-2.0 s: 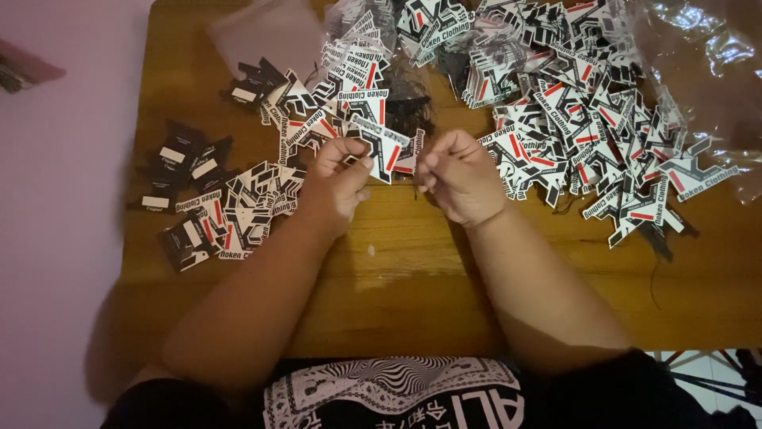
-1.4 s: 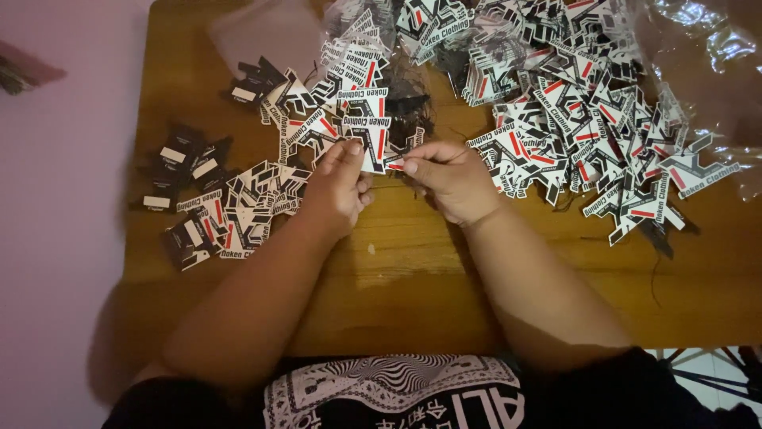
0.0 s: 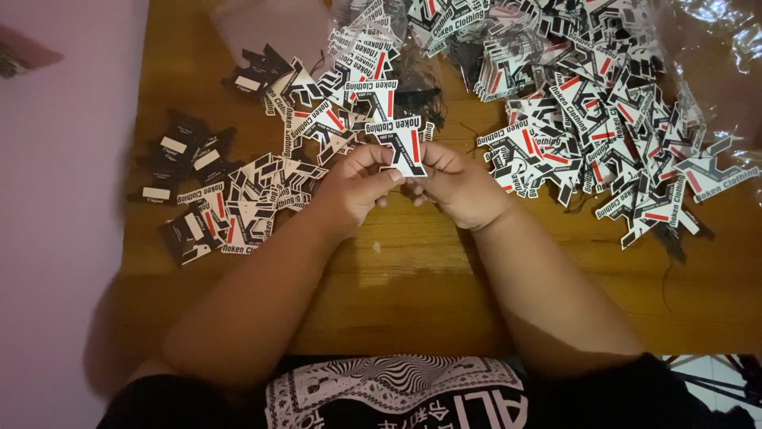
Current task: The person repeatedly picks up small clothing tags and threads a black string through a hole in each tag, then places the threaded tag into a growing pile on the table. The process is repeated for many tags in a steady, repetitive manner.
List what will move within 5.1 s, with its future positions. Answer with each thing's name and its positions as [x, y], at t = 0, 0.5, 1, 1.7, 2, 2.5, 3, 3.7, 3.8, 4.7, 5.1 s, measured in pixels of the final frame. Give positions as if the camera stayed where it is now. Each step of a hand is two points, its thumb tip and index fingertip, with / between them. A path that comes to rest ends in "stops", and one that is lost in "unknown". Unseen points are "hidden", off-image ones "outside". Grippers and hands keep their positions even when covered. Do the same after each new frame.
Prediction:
white Noken Clothing tag with red stripe: [399, 144] [392, 138] [396, 148] [378, 139] [371, 131] [381, 141] [388, 199] [383, 177] [383, 170] [389, 187] [382, 171]
left hand: [403, 176]/[397, 163] [395, 170]/[391, 162] [400, 176]/[395, 172] [385, 172]/[373, 162] [380, 172]/[372, 159] [392, 176]/[383, 168] [381, 175]/[389, 162] [379, 171]/[374, 154] [369, 152]/[369, 146] [385, 178]/[378, 161] [378, 165]/[370, 147]
right hand: [406, 170]/[401, 170] [411, 172]/[402, 162] [399, 176]/[401, 183] [465, 123]/[466, 129] [478, 131]/[481, 132] [398, 177]/[401, 178] [414, 192]/[411, 186] [402, 182]/[400, 177] [392, 185]/[391, 178] [405, 167]/[403, 164] [396, 180]/[396, 180]

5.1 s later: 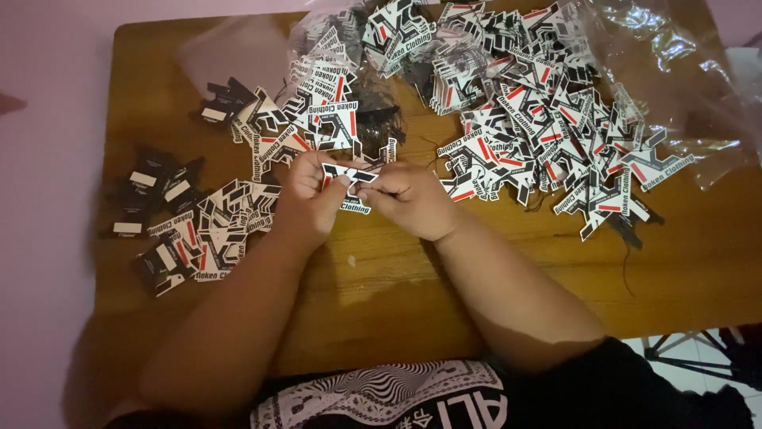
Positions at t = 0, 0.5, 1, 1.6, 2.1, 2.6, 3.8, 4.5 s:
thin black string: [361, 188] [367, 176] [354, 193] hidden hidden hidden hidden [385, 185]
left hand: [344, 182]/[335, 165] [358, 204]/[346, 184] [336, 174]/[320, 165] [356, 195]/[339, 180] [356, 187]/[339, 177] [361, 192]/[346, 179] [362, 192]/[367, 188] [364, 172]/[366, 174]
right hand: [362, 195]/[362, 195] [373, 176]/[371, 172] [358, 201]/[355, 198] [367, 185]/[365, 186] [367, 184]/[366, 188] [364, 187]/[359, 183] [362, 199]/[364, 207] [473, 271]/[428, 255]

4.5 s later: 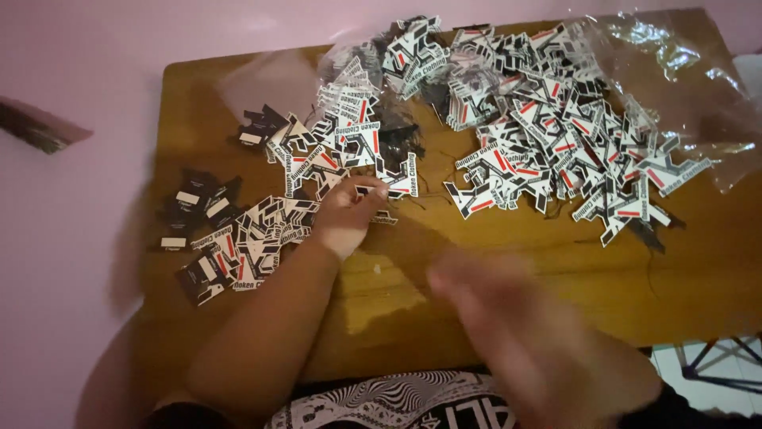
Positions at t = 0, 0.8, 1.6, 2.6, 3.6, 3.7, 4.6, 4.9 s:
white Noken Clothing tag with red stripe: [398, 179] [398, 179] [398, 179] [398, 179] [398, 179] [398, 179] [382, 192] [382, 191]
left hand: [387, 189]/[388, 191] [384, 199]/[387, 194] [386, 212]/[385, 203] [373, 214]/[353, 177] [368, 212]/[362, 194] [368, 212]/[362, 195] [365, 193]/[366, 197] [358, 190]/[361, 192]
right hand: [495, 273]/[451, 261] [606, 386]/[575, 387] [415, 295]/[411, 281] [441, 181]/[447, 176] [402, 206]/[409, 168] [401, 203]/[404, 161] [408, 186]/[401, 180] [413, 176]/[409, 146]

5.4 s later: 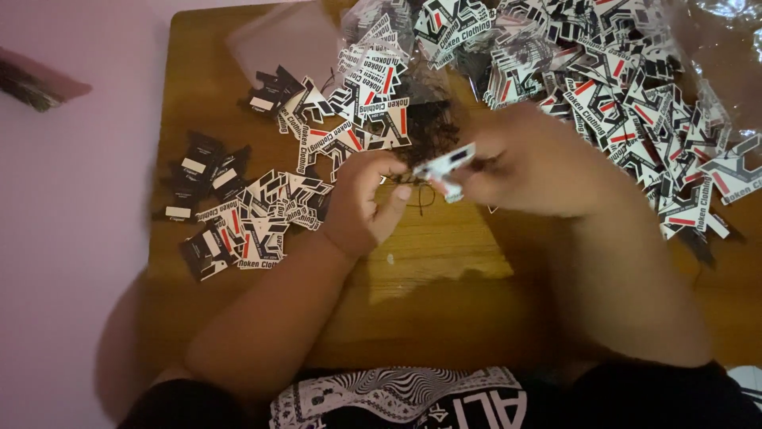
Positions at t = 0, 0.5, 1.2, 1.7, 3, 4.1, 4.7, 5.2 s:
white Noken Clothing tag with red stripe: [444, 169] [631, 125] [620, 194] stops
thin black string: hidden hidden hidden hidden [404, 179] [434, 249] stops
left hand: [404, 187]/[403, 170] [386, 192]/[384, 161] [380, 185]/[379, 161] [404, 203]/[399, 170] [388, 182]/[396, 187] [392, 226]/[380, 210] [401, 205]/[395, 195] [411, 213]/[407, 200]
right hand: [456, 177]/[455, 188] [751, 92]/[746, 95] [434, 197]/[441, 203] [439, 187]/[440, 181] [405, 173]/[406, 179] [463, 211]/[478, 204] [454, 195]/[457, 183] [454, 192]/[459, 182]

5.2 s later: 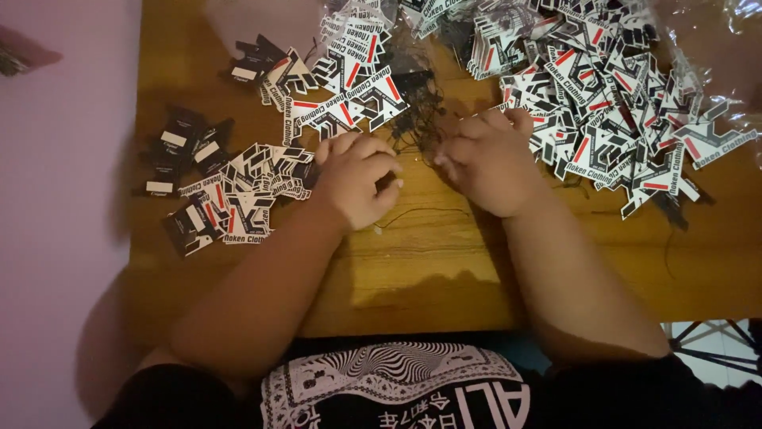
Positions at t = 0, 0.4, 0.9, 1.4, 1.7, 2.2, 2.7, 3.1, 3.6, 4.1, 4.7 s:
white Noken Clothing tag with red stripe: hidden [420, 166] [433, 173] [521, 131] stops
thin black string: hidden hidden hidden hidden hidden [422, 166] [409, 169] [413, 178] [420, 175] [403, 189] [415, 182]
left hand: [398, 185]/[394, 172] [414, 197]/[416, 162] [419, 214]/[414, 164] [399, 184]/[397, 163] [398, 186]/[392, 158] [417, 203]/[415, 162] [372, 180]/[366, 189] [349, 168]/[349, 184] [392, 186]/[405, 174] [412, 199]/[398, 189] [401, 204]/[397, 184]
right hand: [440, 162]/[444, 152] [424, 176]/[413, 172] [470, 133]/[468, 133] [513, 88]/[529, 97] [439, 173]/[432, 160] [426, 190]/[419, 185] [450, 156]/[448, 153] [471, 189]/[481, 196] [436, 192]/[441, 193] [416, 190]/[395, 191] [429, 195]/[428, 193]

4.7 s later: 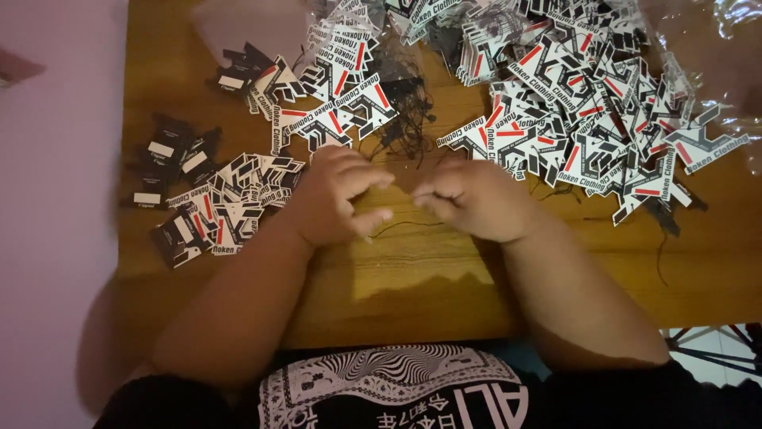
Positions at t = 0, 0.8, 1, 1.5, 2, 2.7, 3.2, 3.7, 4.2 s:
thin black string: [404, 191] [406, 215] [429, 231] stops
thin black string: hidden hidden hidden hidden [404, 177] [400, 179] [425, 177] [397, 196] [399, 205]
left hand: [391, 213]/[387, 192] [375, 241]/[368, 225] [382, 204]/[370, 193] [395, 218]/[389, 203] [408, 216]/[400, 180] [369, 199]/[360, 197] [396, 202]/[391, 190] [412, 235]/[395, 185] [375, 211]/[373, 205]
right hand: [419, 203]/[418, 200] [428, 225]/[451, 223] [421, 175]/[423, 164] [421, 167]/[427, 161] [416, 193]/[414, 192] [438, 161]/[444, 158] [456, 177]/[471, 177] [413, 209]/[401, 210] [421, 203]/[414, 200]

